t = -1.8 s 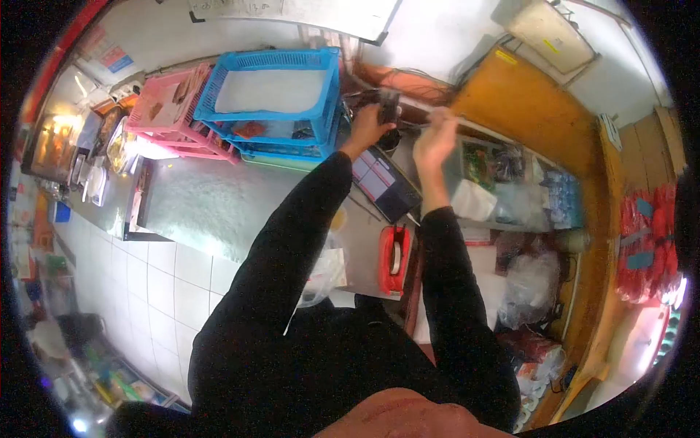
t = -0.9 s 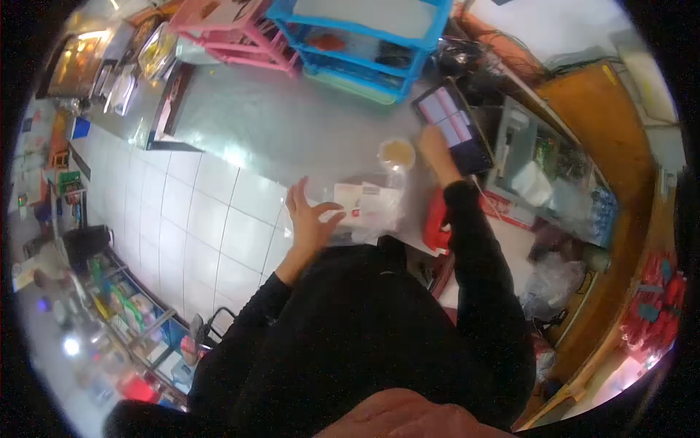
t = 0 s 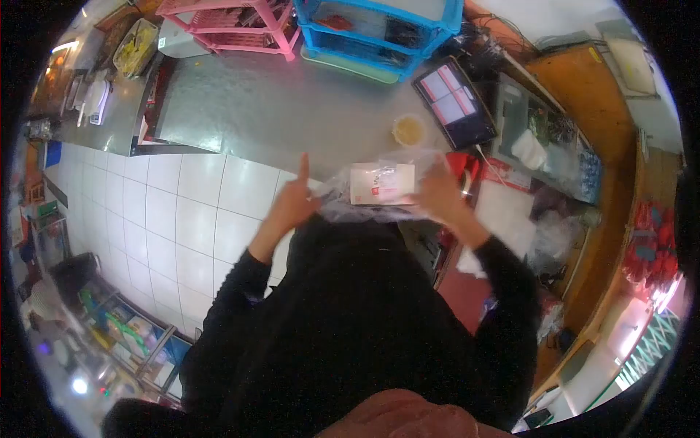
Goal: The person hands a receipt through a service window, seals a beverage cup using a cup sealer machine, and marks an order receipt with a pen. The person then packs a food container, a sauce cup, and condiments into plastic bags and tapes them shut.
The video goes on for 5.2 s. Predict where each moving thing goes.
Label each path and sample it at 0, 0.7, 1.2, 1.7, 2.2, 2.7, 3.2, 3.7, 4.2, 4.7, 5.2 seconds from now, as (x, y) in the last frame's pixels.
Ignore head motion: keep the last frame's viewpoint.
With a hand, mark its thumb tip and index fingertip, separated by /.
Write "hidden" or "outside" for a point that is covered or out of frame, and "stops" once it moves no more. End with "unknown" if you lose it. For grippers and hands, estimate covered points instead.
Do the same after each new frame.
white and red paper food box: (382, 184) (382, 184) (382, 184) (429, 184) (541, 158) (437, 200) (387, 190) (393, 188) stops
clear plastic carrier bag: (370, 198) (392, 182) (369, 193) (465, 265) (576, 221) (465, 176) (372, 168) (370, 167) (370, 166) (373, 168) (376, 167)
left hand: (317, 199)/(314, 158) (419, 208)/(424, 148) (400, 263)/(438, 229) (411, 194)/(431, 161) (442, 176)/(448, 156) (467, 201)/(463, 190) (379, 186)/(380, 191) (377, 181)/(377, 185) (378, 181)/(377, 185) (381, 182)/(380, 189) (385, 184)/(381, 192)
right hand: (410, 201)/(418, 190) (408, 197)/(421, 165) (355, 187)/(365, 179) (473, 272)/(492, 286) (590, 237)/(593, 215) (452, 183)/(459, 166) (519, 127)/(517, 127) (581, 181)/(583, 180) (591, 187)/(590, 188) (567, 179)/(565, 180) (570, 169)/(567, 170)

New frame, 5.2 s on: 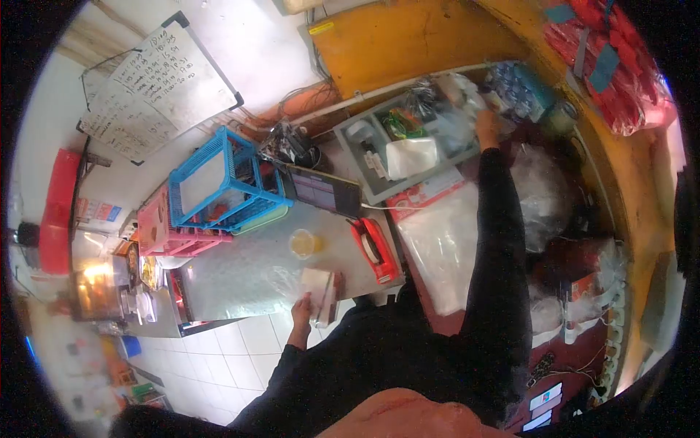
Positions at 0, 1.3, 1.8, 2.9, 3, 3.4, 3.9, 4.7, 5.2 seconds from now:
clear plastic carrier bag: (296, 285) (295, 284) (294, 284) (288, 283) (289, 282) (285, 283) (309, 291) (313, 284) (278, 295)
small white sachet: hidden (491, 136) (449, 146) (362, 165) (367, 169) (362, 167) (305, 210) hidden hidden
left hand: (307, 293)/(313, 299) (308, 294)/(312, 302) (308, 294)/(313, 302) (304, 294)/(308, 296) (305, 293)/(309, 295) (300, 293)/(306, 296) stops
right hand: (479, 114)/(481, 117) (489, 137)/(494, 140) (442, 166)/(441, 155) (362, 164)/(363, 158) (369, 174)/(369, 169) (362, 177)/(362, 174) (302, 223)/(300, 216) (320, 287)/(313, 276) (303, 300)/(299, 295)

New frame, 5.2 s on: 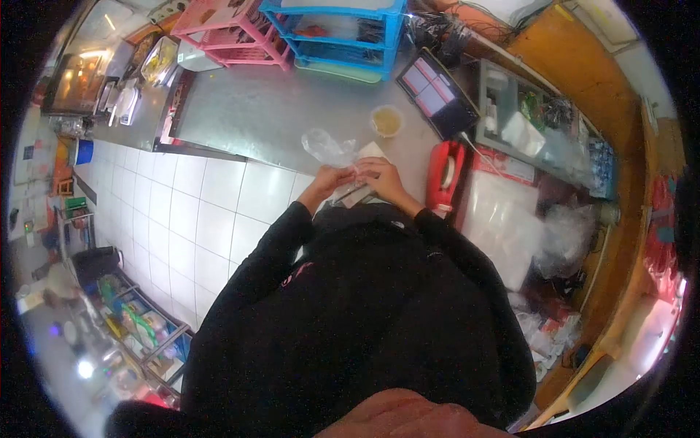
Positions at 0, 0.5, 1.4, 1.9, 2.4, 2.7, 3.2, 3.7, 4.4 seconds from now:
clear plastic carrier bag: (335, 155) (334, 160) (343, 164) (350, 150) (344, 144) stops
small narrow clear plastic bag: hidden hidden hidden hidden hidden hidden (581, 135) (608, 130) (523, 142)
left hand: (351, 166)/(353, 170) (353, 170)/(353, 168) (353, 171)/(353, 166) (338, 156)/(335, 152) (316, 155)/(312, 152) (320, 152)/(315, 149) (301, 148)/(299, 147) (295, 117)/(293, 112) (470, 141)/(477, 135)
right hand: (361, 176)/(361, 169) (364, 172)/(364, 174) (378, 178)/(377, 177) (566, 142)/(568, 140) (575, 147)/(576, 146) (563, 142)/(566, 142) (577, 133)/(580, 138) (618, 122)/(618, 118) (601, 120)/(579, 131)

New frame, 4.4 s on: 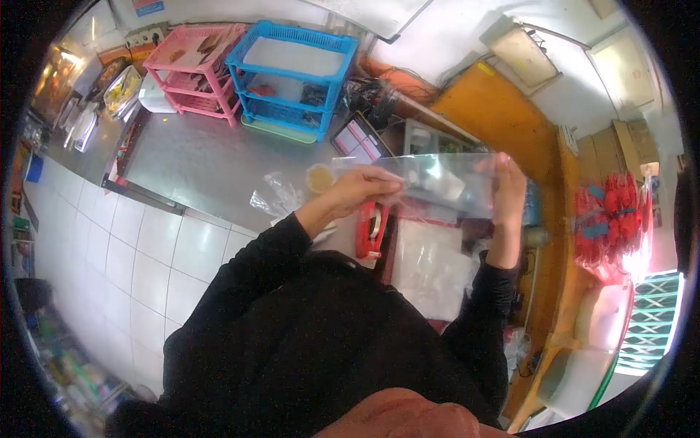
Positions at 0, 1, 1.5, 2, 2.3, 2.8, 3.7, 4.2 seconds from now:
small narrow clear plastic bag: (437, 183) (391, 182) (391, 176) (383, 172) (395, 166) (400, 150) (375, 115) (375, 128)
left hand: (393, 188)/(399, 183) (352, 156)/(387, 169) (382, 153)/(379, 164) (374, 146)/(369, 168) (391, 154)/(384, 173) (396, 142)/(391, 163) (366, 107)/(367, 133) (364, 116)/(365, 143)
right hand: (503, 153)/(485, 166) (414, 156)/(407, 161) (395, 163)/(389, 171) (402, 155)/(394, 164) (395, 144)/(389, 159) (400, 129)/(393, 136) (365, 117)/(361, 128) (371, 107)/(369, 116)

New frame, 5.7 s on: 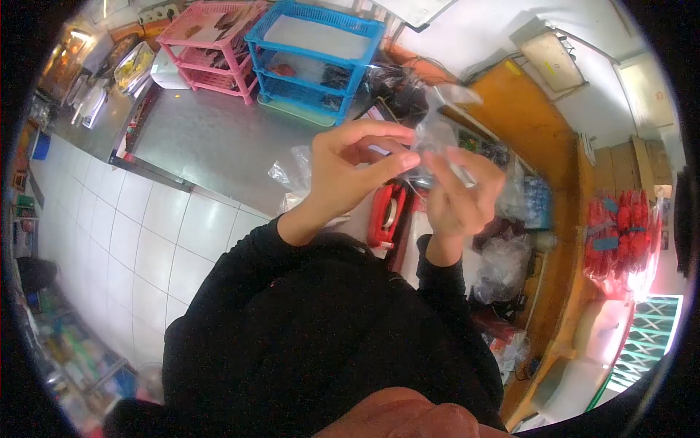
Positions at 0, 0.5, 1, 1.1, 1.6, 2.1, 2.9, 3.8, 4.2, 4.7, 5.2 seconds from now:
small narrow clear plastic bag: (431, 137) (400, 173) (408, 166) (391, 150) (413, 137) (406, 162) (419, 170) (405, 179) (405, 179) (404, 179) (403, 127)
left hand: (409, 157)/(405, 132) (405, 147)/(411, 130) (400, 132)/(389, 151) (401, 130)/(392, 152) (400, 119)/(391, 147) (378, 116)/(379, 146) (411, 160)/(407, 145) (396, 154)/(403, 151) (396, 157)/(401, 152) (393, 154)/(399, 149) (404, 161)/(405, 152)
right hand: (427, 163)/(430, 158) (424, 162)/(426, 157) (423, 151)/(420, 150) (398, 155)/(396, 147) (402, 145)/(393, 143) (420, 167)/(423, 161) (430, 172)/(439, 179) (417, 181)/(424, 179) (416, 180)/(422, 179) (415, 175)/(421, 181) (407, 165)/(413, 153)

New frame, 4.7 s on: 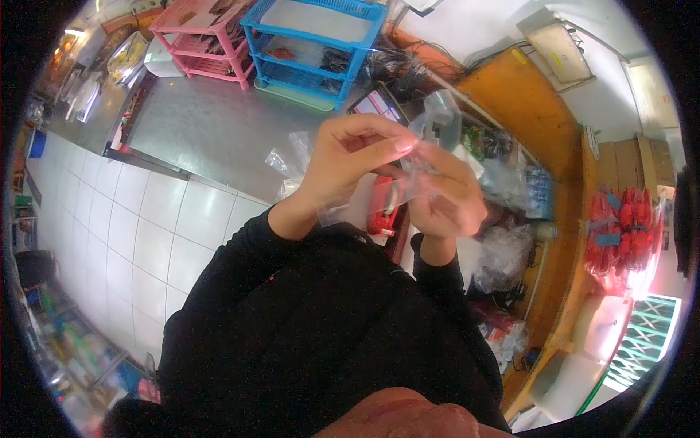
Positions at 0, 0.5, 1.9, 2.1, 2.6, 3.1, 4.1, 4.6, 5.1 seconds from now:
small narrow clear plastic bag: (411, 170) (411, 113) (419, 163) (427, 150) (427, 166) (421, 156) (412, 147) (402, 155) (415, 158)
left hand: (401, 143)/(407, 138) (411, 150)/(412, 141) (397, 141)/(389, 135) (399, 153)/(397, 146) (409, 179)/(413, 171) (381, 138)/(368, 137) (392, 129)/(415, 142) (388, 138)/(417, 154) (392, 150)/(407, 159)
right hand: (422, 166)/(429, 173) (414, 154)/(420, 142) (412, 159)/(432, 140) (445, 153)/(454, 152) (427, 167)/(437, 170) (450, 161)/(459, 165) (440, 152)/(444, 169) (433, 168)/(440, 172) (441, 165)/(448, 179)

